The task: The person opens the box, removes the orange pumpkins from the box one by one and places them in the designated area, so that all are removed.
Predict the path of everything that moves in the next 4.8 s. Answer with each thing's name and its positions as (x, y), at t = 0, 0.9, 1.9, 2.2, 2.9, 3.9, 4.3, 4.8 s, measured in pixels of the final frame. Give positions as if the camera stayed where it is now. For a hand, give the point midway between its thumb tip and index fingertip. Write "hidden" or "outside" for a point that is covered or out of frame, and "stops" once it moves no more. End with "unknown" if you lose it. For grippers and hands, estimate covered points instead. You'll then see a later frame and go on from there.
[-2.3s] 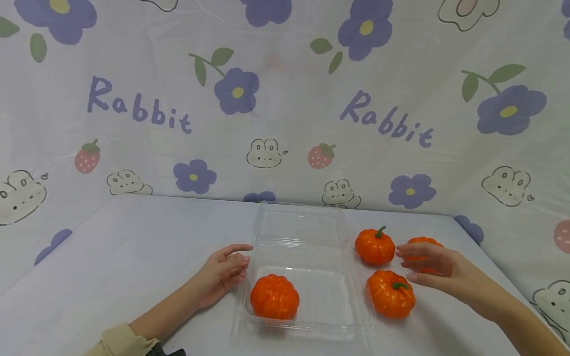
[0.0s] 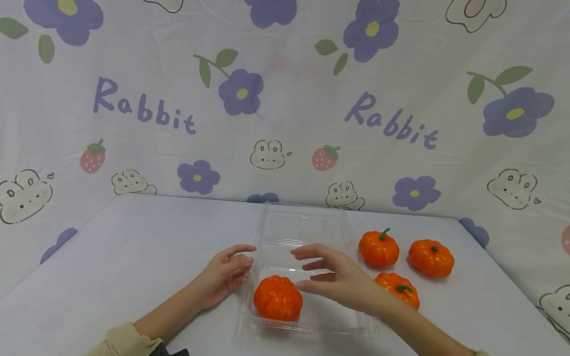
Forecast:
small orange pumpkin: (278, 300) (278, 300) (277, 299) (279, 297) (285, 292) (294, 285) (297, 283) (301, 283)
right hand: (298, 258) (285, 270) (281, 280) (283, 278) (288, 273) (294, 266) (298, 265) (301, 269)

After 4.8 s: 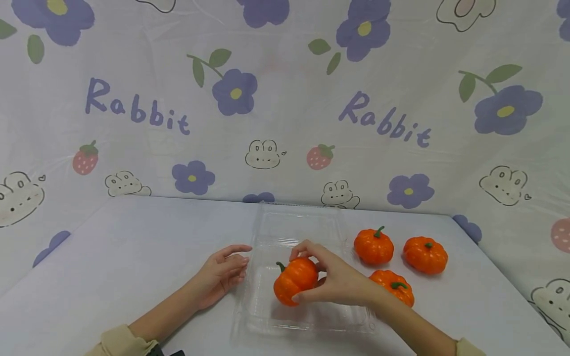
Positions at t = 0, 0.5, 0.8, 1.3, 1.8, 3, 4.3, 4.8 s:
small orange pumpkin: (297, 282) (305, 280) (307, 281) (313, 283) (318, 288) (332, 286) (354, 281) (369, 278)
right hand: (296, 268) (304, 271) (309, 272) (315, 268) (319, 271) (328, 269) (353, 263) (366, 260)

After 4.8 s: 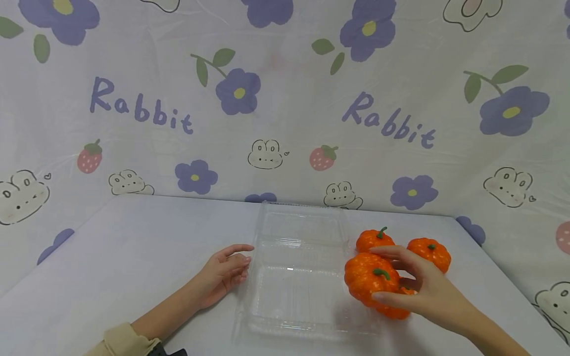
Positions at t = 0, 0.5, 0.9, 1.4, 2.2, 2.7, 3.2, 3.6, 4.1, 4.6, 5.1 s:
small orange pumpkin: (371, 279) (390, 277) (404, 276) (424, 277) (444, 280) (448, 282) (450, 287) (449, 293) (449, 299) stops
right hand: (369, 261) (386, 259) (399, 258) (417, 259) (435, 259) (438, 259) (439, 263) (438, 270) (437, 275) stops

